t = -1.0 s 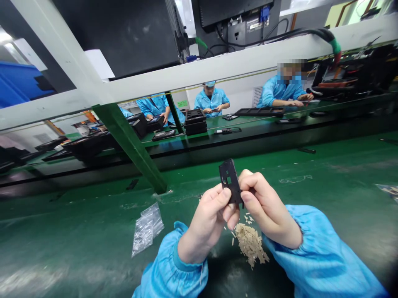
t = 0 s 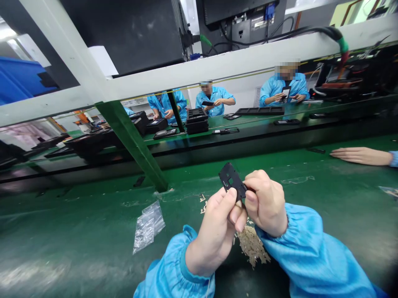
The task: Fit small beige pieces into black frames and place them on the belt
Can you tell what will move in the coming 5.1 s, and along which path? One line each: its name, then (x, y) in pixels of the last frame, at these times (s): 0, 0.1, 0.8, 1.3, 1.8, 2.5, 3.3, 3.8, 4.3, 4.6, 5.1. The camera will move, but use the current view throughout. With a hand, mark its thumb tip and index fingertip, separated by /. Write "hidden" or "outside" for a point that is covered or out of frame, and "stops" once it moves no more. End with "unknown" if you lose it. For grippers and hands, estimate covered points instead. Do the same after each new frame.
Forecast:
black plastic frame: (233, 180) (232, 180) (232, 184) (234, 184) (229, 171) hidden (239, 168) (248, 166) stops
small beige piece: hidden hidden hidden hidden hidden hidden hidden hidden (214, 194) (220, 179) (222, 177)
left hand: (235, 186)/(234, 208) (235, 185)/(235, 207) (232, 192)/(235, 202) (233, 191)/(236, 197) (237, 186)/(231, 173) (235, 182)/(232, 168) (212, 196)/(215, 197) (219, 197)/(217, 193) (212, 192)/(215, 194) (216, 183)/(218, 184) (224, 178)/(223, 179)
right hand: (247, 191)/(241, 189) (247, 192)/(241, 189) (242, 204)/(246, 206) (242, 203)/(254, 207) (233, 189)/(240, 194) (230, 178)/(237, 181) (241, 169)/(241, 165) (240, 175)/(239, 172) (237, 175)/(236, 174) (226, 180)/(227, 181) (226, 177)/(225, 181)

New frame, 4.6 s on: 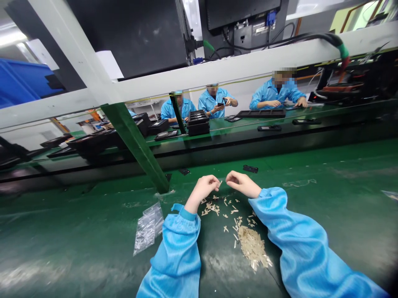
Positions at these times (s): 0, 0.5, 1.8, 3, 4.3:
left hand: (217, 184)/(219, 186) (225, 180)/(225, 181) (222, 180)/(221, 181) (221, 181)/(221, 183) (215, 180)/(215, 180)

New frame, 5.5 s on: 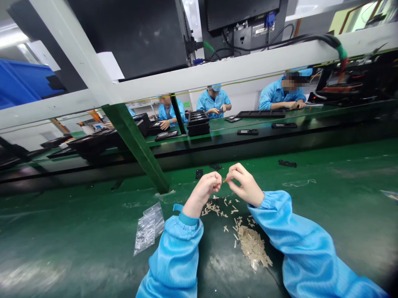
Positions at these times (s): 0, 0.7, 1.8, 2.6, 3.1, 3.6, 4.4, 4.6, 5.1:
black plastic frame: (199, 174) (199, 174) (214, 157) (227, 163) (230, 166) stops
small beige piece: (224, 180) (233, 157) (230, 173) (236, 175) (236, 175) (236, 178) hidden hidden hidden
left hand: (219, 182)/(220, 183) (211, 184)/(209, 177) (209, 166)/(205, 161) (228, 178)/(223, 185) (230, 183)/(225, 192) stops
right hand: (230, 179)/(228, 183) (243, 165)/(237, 158) (232, 174)/(233, 177) (240, 174)/(245, 179) (240, 177)/(244, 182) (238, 177)/(242, 182) stops

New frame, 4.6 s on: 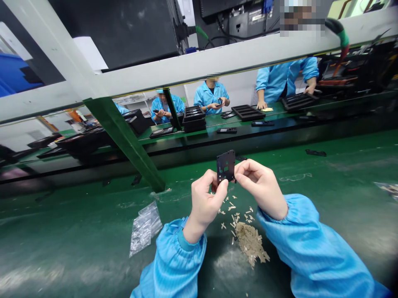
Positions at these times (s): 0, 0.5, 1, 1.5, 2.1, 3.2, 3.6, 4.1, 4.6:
black plastic frame: (226, 166) (226, 166) (224, 168) (224, 169) (223, 173) (226, 177) (233, 175) (234, 176) (234, 178)
left hand: (225, 181)/(219, 190) (225, 181)/(219, 191) (225, 182)/(218, 189) (223, 182)/(218, 189) (222, 186)/(221, 186) (225, 190)/(224, 189) (231, 189)/(235, 186) (232, 190)/(231, 193) (233, 191)/(234, 195)
right hand: (235, 175)/(241, 180) (233, 175)/(240, 180) (236, 179)/(242, 182) (236, 181)/(242, 186) (239, 189)/(245, 197) (238, 194)/(251, 200) (242, 188)/(248, 198) (242, 194)/(248, 202) (245, 194)/(250, 202)

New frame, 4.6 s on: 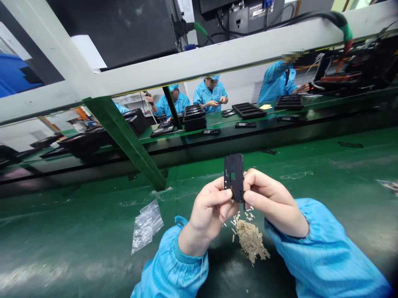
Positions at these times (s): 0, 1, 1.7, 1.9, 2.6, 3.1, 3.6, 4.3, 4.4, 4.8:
black plastic frame: (234, 176) (232, 178) (232, 181) (231, 181) (238, 189) (235, 189) (235, 189) (226, 188) (225, 185) (215, 162)
left hand: (232, 189)/(234, 193) (235, 192)/(239, 195) (238, 195)/(235, 214) (238, 193)/(233, 216) (241, 206)/(233, 235) (237, 204)/(228, 236) (239, 207)/(231, 234) (237, 205)/(233, 231) (237, 198)/(230, 220) (222, 170)/(221, 178)
right hand: (244, 192)/(250, 200) (249, 191)/(246, 196) (245, 191)/(243, 191) (246, 192)/(240, 190) (234, 185)/(233, 193) (255, 209)/(250, 227) (251, 215)/(246, 228) (246, 194)/(259, 215) (243, 187)/(259, 206) (228, 166)/(230, 177)

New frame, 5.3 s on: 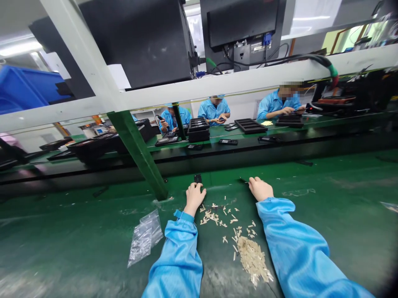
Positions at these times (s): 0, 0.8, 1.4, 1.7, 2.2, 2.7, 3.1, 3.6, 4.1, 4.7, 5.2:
black plastic frame: (198, 178) (201, 180) (205, 177) (211, 175) (198, 191) (184, 190) (213, 183) (215, 184) (217, 185) (225, 186) (222, 184)
small beige piece: hidden hidden hidden hidden hidden (216, 182) (224, 183) (225, 186) (226, 186) (226, 187) (220, 183)
left hand: (205, 190)/(203, 186) (202, 186)/(199, 183) (208, 183)/(205, 180) (208, 180)/(206, 177) (212, 182)/(212, 189) (216, 184)/(214, 187) (224, 184)/(223, 188) (223, 186)/(224, 192) (224, 187)/(225, 193) (221, 188)/(224, 194) (216, 185)/(217, 191)
right hand: (250, 182)/(249, 184) (224, 203)/(220, 206) (219, 213)/(211, 208) (219, 212)/(210, 208) (220, 193)/(211, 192) (224, 190)/(218, 189) (226, 184)/(225, 187) (228, 185)/(225, 189) (230, 185)/(227, 191) (229, 186)/(229, 188) (237, 182)/(237, 190)

